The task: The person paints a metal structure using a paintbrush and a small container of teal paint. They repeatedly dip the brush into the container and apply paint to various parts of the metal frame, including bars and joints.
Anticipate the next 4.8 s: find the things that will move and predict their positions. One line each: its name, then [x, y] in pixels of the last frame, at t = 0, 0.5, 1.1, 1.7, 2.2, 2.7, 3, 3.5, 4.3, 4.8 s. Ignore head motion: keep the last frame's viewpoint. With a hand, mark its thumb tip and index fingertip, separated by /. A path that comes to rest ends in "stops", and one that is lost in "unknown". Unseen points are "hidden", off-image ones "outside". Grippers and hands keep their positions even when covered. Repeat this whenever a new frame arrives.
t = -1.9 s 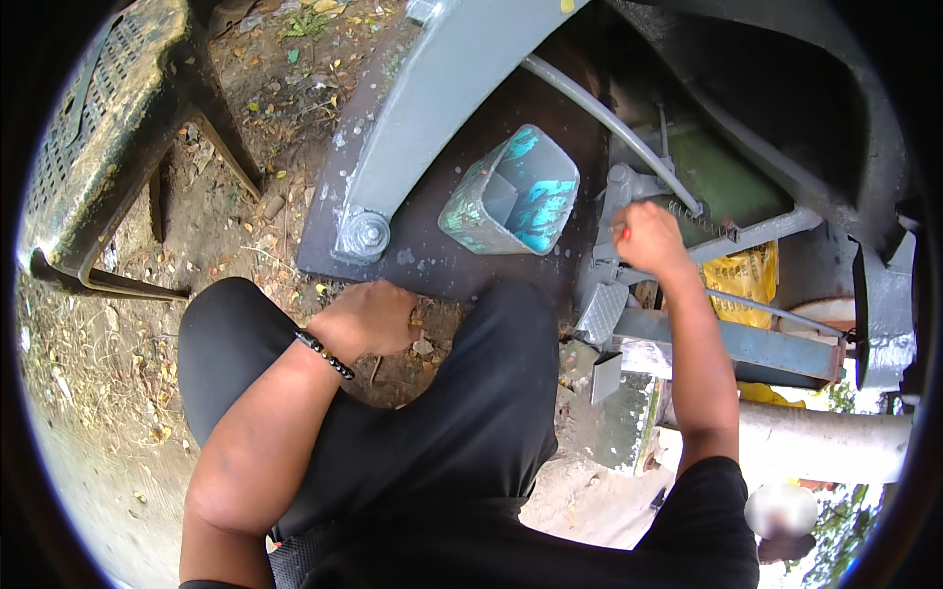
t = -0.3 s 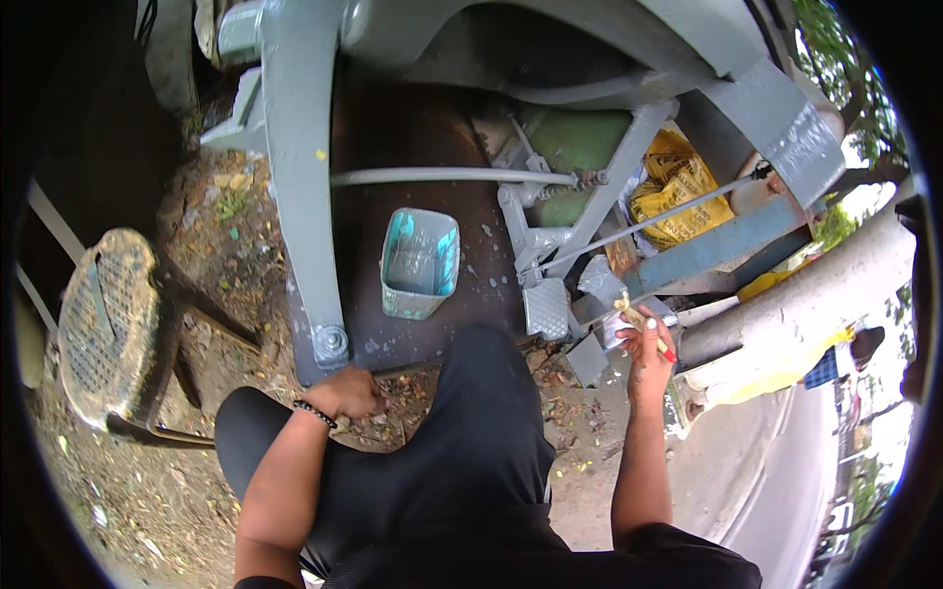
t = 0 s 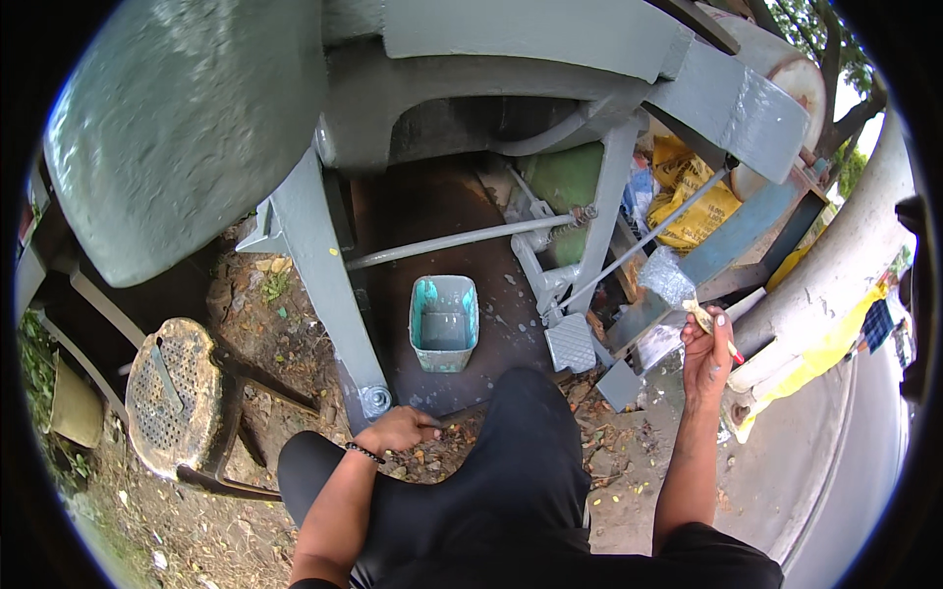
wooden paintbrush with red tip: [695, 311] [634, 373] [567, 312] [588, 335] [575, 316] [534, 309] [447, 290] [387, 276] [378, 327] [359, 266]
gray and teal paint container: [443, 321] [443, 321] [443, 321] [443, 321] [443, 321] [454, 313] [486, 285] stops
left hand: [443, 429]/[434, 430] [434, 439]/[435, 413] [519, 425]/[531, 405] [569, 427]/[569, 417] [469, 361]/[464, 329] [468, 365]/[440, 332] [487, 351]/[470, 331] [459, 390]/[457, 377] [466, 395]/[458, 382] [465, 400]/[460, 399]
right hand: [722, 316]/[708, 306] [658, 374]/[645, 367] [581, 328]/[575, 312] [609, 345]/[605, 345] [593, 321]/[589, 313] [559, 297]/[548, 301] [451, 301]/[443, 299] [380, 271]/[379, 276] [385, 338]/[377, 324] [364, 285]/[357, 277]

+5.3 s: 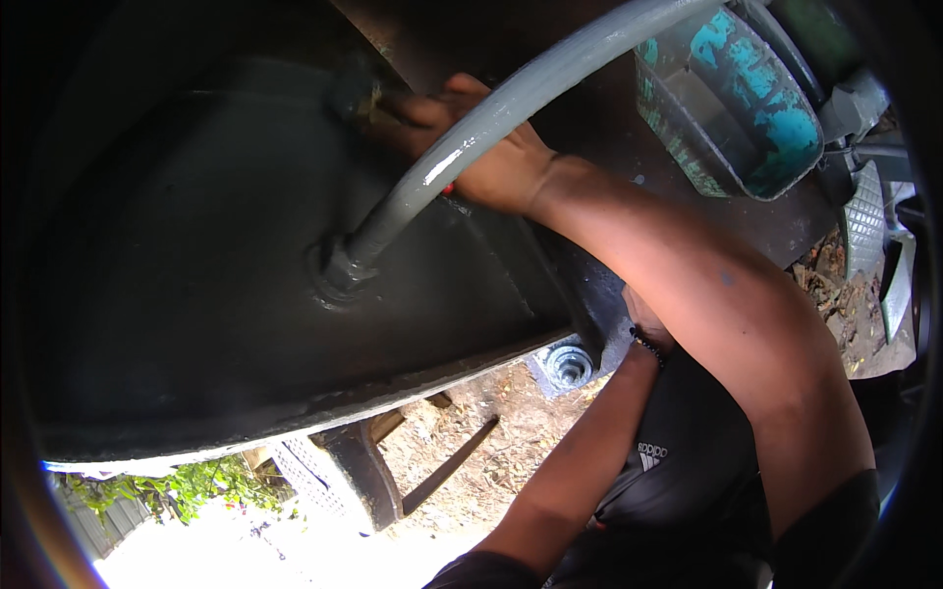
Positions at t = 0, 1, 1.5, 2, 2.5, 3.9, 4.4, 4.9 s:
wooden paintbrush with red tip: [383, 115] [474, 197] [649, 169] [820, 327] [781, 429] [653, 396] [675, 347] [632, 309]
left hand: [686, 274]/[678, 267] [686, 264]/[663, 258] [693, 389]/[705, 366] [632, 561]/[656, 541] [586, 580]/[594, 556] [639, 481]/[646, 452] [637, 477]/[644, 449] [617, 485]/[625, 458]
right hand: [437, 172]/[393, 147] [479, 211]/[459, 192] [662, 200]/[639, 176] [819, 356]/[818, 311] [763, 466]/[785, 413] [656, 427]/[641, 391] [676, 371]/[669, 339] [648, 333]/[631, 294]

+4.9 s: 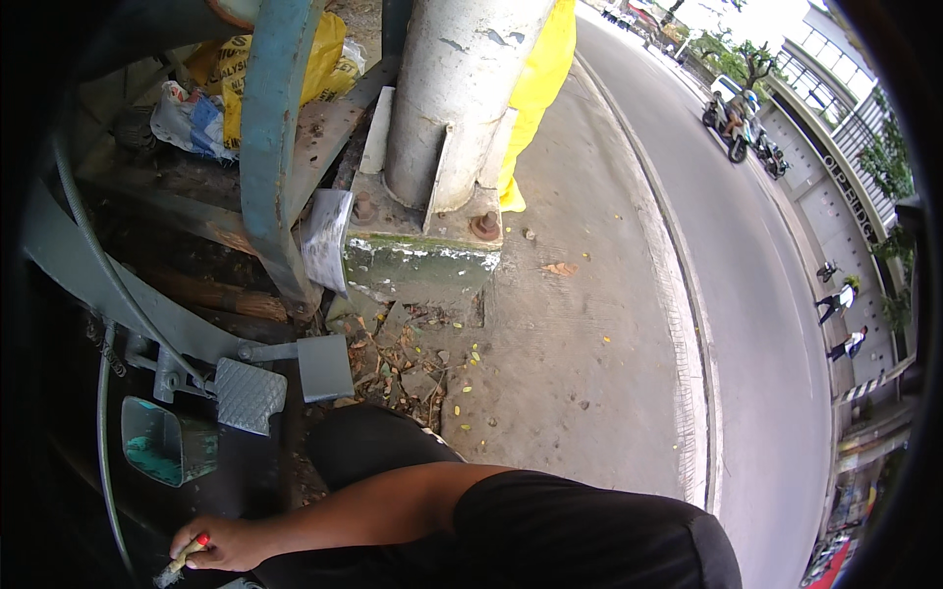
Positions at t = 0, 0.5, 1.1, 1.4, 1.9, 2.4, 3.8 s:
wooden paintbrush with red tip: [180, 560] [184, 547] [215, 525] [193, 463] [151, 419] [153, 421] [160, 482]
gray and teal paint container: [167, 443] [167, 443] [167, 443] [167, 443] [167, 443] [160, 436] [147, 490]
left hand: outside [297, 548]/[287, 534] [346, 475]/[338, 458] [372, 479]/[363, 464] [349, 460]/[339, 449] [213, 457]/[172, 456] [306, 447]/[286, 432]
right hand: [192, 563]/[178, 555] [203, 551]/[187, 544] [245, 528]/[221, 516] [207, 469]/[197, 451] [150, 415]/[149, 406] [152, 410]/[152, 404] [165, 487]/[169, 480]

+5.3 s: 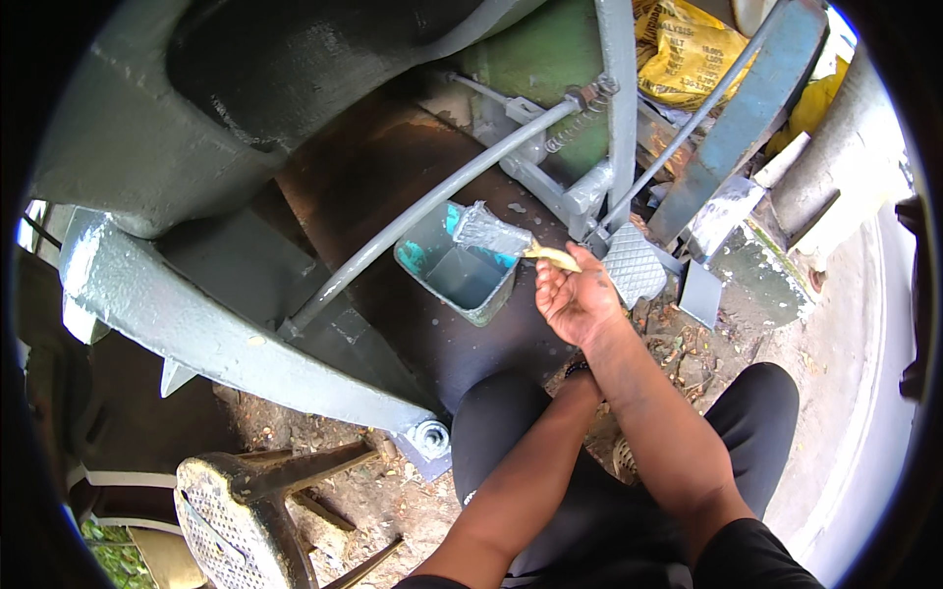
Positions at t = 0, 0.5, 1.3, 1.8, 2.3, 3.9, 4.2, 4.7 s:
wooden paintbrush with red tip: [536, 250] [540, 246] [563, 32] [510, 96] [513, 128] [501, 56] [523, 87] [562, 151]
right hand: [571, 245]/[542, 256] [576, 246]/[541, 250] [559, 79]/[559, 65] [532, 111]/[531, 112] [533, 134]/[534, 126] [511, 78]/[529, 67] [538, 77]/[553, 62] [516, 56]/[523, 46]

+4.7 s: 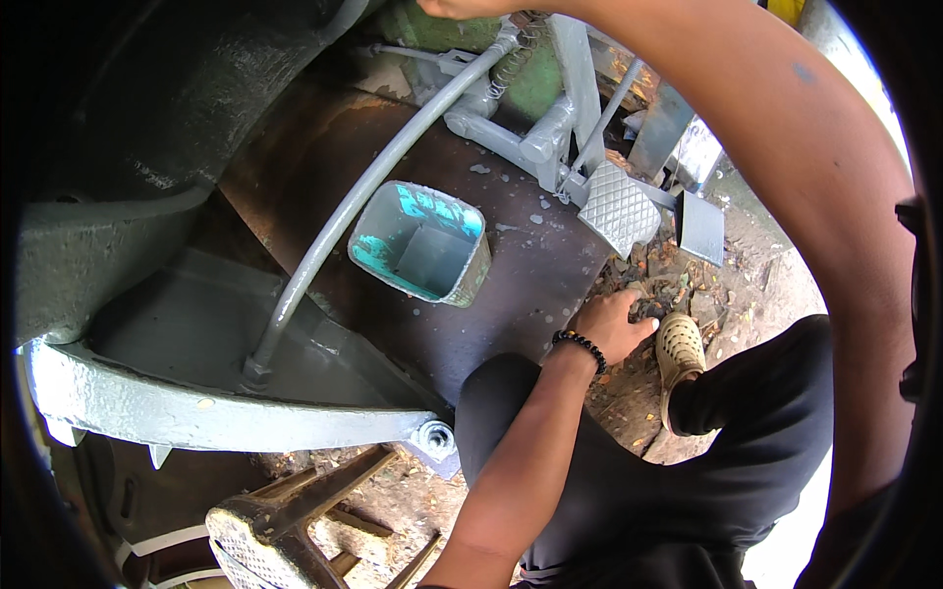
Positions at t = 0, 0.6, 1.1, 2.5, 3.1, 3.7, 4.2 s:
wooden paintbrush with red tip: [498, 93] [584, 206] [553, 109] [548, 61] [540, 57] [546, 63] [555, 66]
left hand: [653, 325]/[632, 296] [666, 308]/[658, 272] [654, 335]/[641, 309] [655, 330]/[639, 308] [655, 329]/[640, 310] [653, 329]/[639, 300] [654, 328]/[641, 302]
right hand: [425, 3]/outside [586, 232]/[580, 199] [553, 135]/[548, 111] [548, 85]/[549, 60] [537, 71]/[547, 57] [547, 82]/[554, 70] [551, 85]/[543, 66]

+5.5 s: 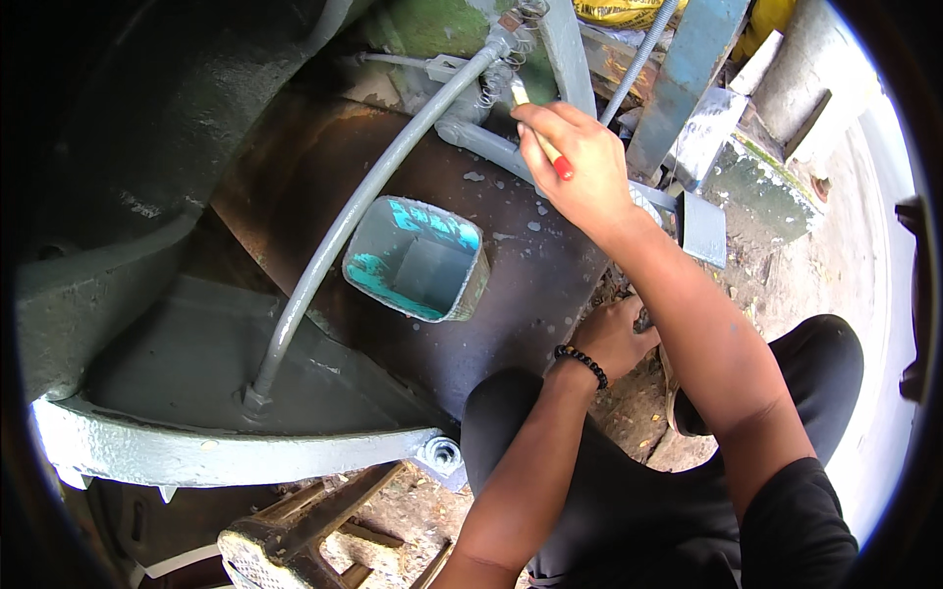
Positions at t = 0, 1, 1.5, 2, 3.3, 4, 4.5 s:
wooden paintbrush with red tip: [526, 112] [498, 100] [504, 109] [506, 168] [537, 80] [522, 104] [582, 159]
left hand: [662, 330]/[644, 311] [658, 333]/[638, 299] [655, 332]/[634, 297] [658, 330]/[642, 296] [657, 329]/[639, 308] [652, 327]/[640, 298] [520, 278]/[514, 253]
right hand: [532, 128]/[523, 111] [508, 157]/[507, 136] [515, 169]/[517, 159] [520, 213]/[517, 199] [532, 110]/[527, 91] [520, 139]/[522, 125] [586, 185]/[584, 158]

